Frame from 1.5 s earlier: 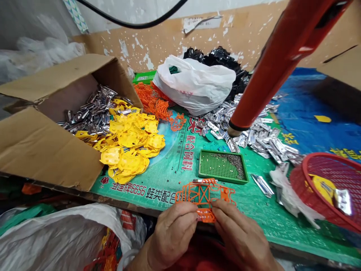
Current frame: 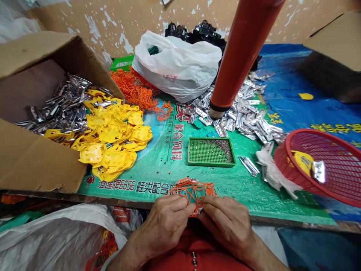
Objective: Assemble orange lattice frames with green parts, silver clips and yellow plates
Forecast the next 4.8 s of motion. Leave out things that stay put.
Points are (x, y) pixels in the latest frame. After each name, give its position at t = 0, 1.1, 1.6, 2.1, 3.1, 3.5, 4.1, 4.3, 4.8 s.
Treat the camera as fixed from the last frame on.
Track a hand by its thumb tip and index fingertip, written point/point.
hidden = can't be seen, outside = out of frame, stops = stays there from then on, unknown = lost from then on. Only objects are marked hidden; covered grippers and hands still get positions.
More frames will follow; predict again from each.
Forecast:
orange lattice frame with green part and silver clips: (193, 196) (190, 185) (188, 191) (198, 187) (199, 186) stops
orange electric screwdriver: (241, 47) (241, 47) (249, 68) (261, 91) (261, 92) (259, 93) (257, 94) (268, 87) (333, 121)
left hand: (190, 212)/(195, 217) (191, 191)/(188, 198) (191, 187)/(191, 195) (203, 189)/(203, 198) (203, 189)/(201, 196) (202, 189)/(202, 195) (203, 189)/(203, 195) (205, 188)/(205, 194) (207, 192)/(208, 195)
right hand: (201, 210)/(202, 211) (253, 102)/(305, 53) (210, 99)/(222, 88) (215, 113)/(223, 116) (214, 115)/(223, 118) (215, 115)/(225, 120) (215, 115)/(224, 119) (219, 113)/(227, 114) (246, 151)/(272, 88)

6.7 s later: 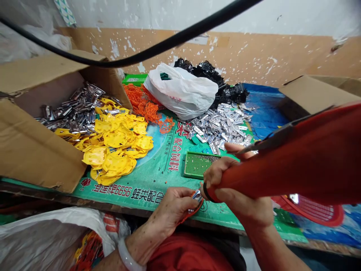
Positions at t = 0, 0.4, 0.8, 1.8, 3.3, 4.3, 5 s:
orange electric screwdriver: hidden (274, 114) (248, 120) (240, 123) (249, 167) (240, 162) (245, 162)
left hand: (202, 205)/(200, 208) (198, 198)/(196, 203) (197, 196)/(199, 195) (197, 195)/(199, 190) (198, 192)/(204, 194) (203, 193)/(202, 198) (202, 184)/(208, 186)

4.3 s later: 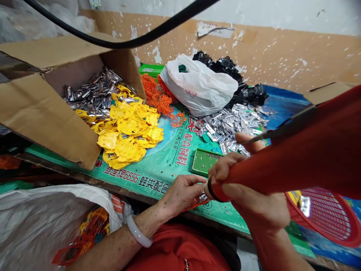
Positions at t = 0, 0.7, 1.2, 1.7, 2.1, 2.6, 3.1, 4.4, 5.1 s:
orange lattice frame with green part and silver clips: (200, 200) (199, 200) (201, 195) (199, 200) (192, 195) (170, 175) (161, 180) (189, 178) (195, 180)
orange electric screwdriver: (293, 157) hidden (313, 149) (339, 101) (284, 80) stops
yellow plate with blue markings: hidden hidden hidden hidden hidden hidden (154, 135) (196, 174) (223, 193)
left hand: (213, 189)/(211, 194) (214, 181)/(218, 183) (203, 182)/(200, 170) (201, 183)/(199, 176) (197, 175)/(199, 177) (170, 167)/(172, 162) (157, 172)/(161, 162) (189, 187)/(204, 171) (204, 209)/(217, 189)
right hand: (219, 183)/(227, 153) (199, 182)/(215, 181) (240, 167)/(267, 118) (249, 165)/(317, 133) (204, 209)/(195, 180) (172, 186)/(176, 168) (155, 132)/(158, 128) (189, 191)/(196, 158) (220, 223)/(231, 171)

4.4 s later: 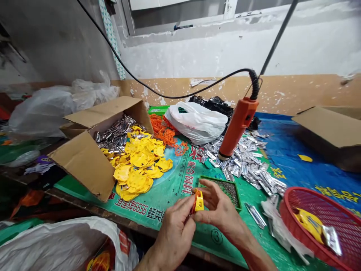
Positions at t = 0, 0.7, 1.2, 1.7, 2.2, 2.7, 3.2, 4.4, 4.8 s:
orange lattice frame with green part and silver clips: (193, 205) (198, 207) (198, 208) (198, 212) (198, 251) (196, 259) (192, 261) (195, 259) (198, 254)
orange electric screwdriver: (237, 128) (237, 128) (237, 128) (237, 128) (237, 128) (237, 128) (237, 128) (237, 128) (250, 133)
yellow plate with blue markings: (199, 200) (224, 219) (222, 218) (221, 221) (207, 221) (205, 223) (205, 226) (207, 226) (208, 223)
left hand: (193, 214)/(205, 198) (209, 237)/(219, 215) (210, 237)/(219, 216) (209, 242)/(222, 219) (207, 236)/(211, 251) (203, 214)/(205, 228) (202, 217)/(204, 226) (210, 226)/(212, 234) (214, 223)/(214, 236)
right hand: (193, 217)/(198, 184) (223, 249)/(229, 196) (220, 247)/(223, 199) (210, 248)/(219, 201) (216, 230)/(208, 205) (207, 224)/(202, 209) (205, 227)/(201, 217) (209, 239)/(208, 207) (237, 138)/(240, 123)

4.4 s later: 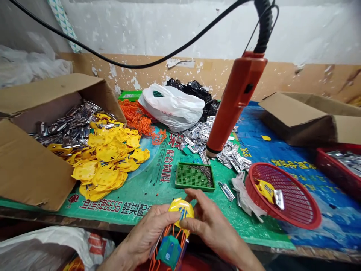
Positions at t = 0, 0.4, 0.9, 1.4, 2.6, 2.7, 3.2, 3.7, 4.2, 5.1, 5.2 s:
orange lattice frame with green part and silver clips: (169, 248) (172, 243) (173, 238) (174, 235) (175, 237) (176, 237) (175, 240) (172, 239) (175, 240) stops
orange electric screwdriver: (234, 102) (222, 113) (218, 131) (223, 133) (221, 136) (225, 133) (239, 153) (234, 161) (235, 160) (243, 164) (247, 159)
yellow plate with blue markings: (181, 213) (183, 210) (183, 207) (183, 204) (181, 205) (182, 205) (182, 205) (179, 204) stops
left hand: (184, 212)/(187, 219) (187, 209)/(189, 221) (188, 208)/(191, 218) (188, 204)/(191, 213) (185, 203)/(188, 211) (186, 203)/(188, 211) (187, 204)/(191, 209) (185, 201)/(186, 209) (186, 205)/(189, 210) (184, 204)/(187, 208) (183, 202)/(187, 205)
right hand: (183, 225)/(183, 194) (209, 121)/(212, 105) (193, 141)/(200, 138) (198, 142)/(204, 144) (197, 144)/(204, 141) (199, 143)/(205, 141) (208, 161)/(217, 137) (196, 174)/(209, 145) (195, 177)/(206, 148) (192, 183)/(204, 151) (200, 176)/(214, 141)

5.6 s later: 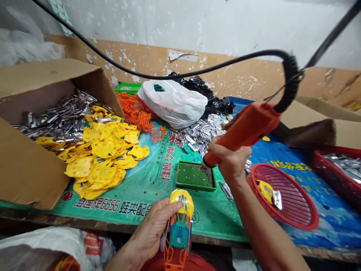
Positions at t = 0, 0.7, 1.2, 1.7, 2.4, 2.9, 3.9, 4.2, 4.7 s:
orange lattice frame with green part and silver clips: (179, 239) (181, 237) (181, 232) (180, 231) stops
orange electric screwdriver: (241, 133) (229, 138) (229, 138) (258, 154) (251, 159) (254, 160) (248, 161) (251, 164) (249, 166)
left hand: (186, 202)/(188, 207) (188, 203)/(190, 206) (185, 198)/(186, 200) (183, 197)/(185, 200) (184, 197)/(185, 198) (183, 197)/(185, 201) stops
right hand: (209, 143)/(216, 144) (205, 147)/(210, 147) (204, 147)/(209, 147) (226, 164)/(235, 142) (209, 179)/(219, 146) (209, 181)/(220, 147) (203, 180)/(212, 157) (201, 181)/(207, 170) (201, 183)/(206, 180)

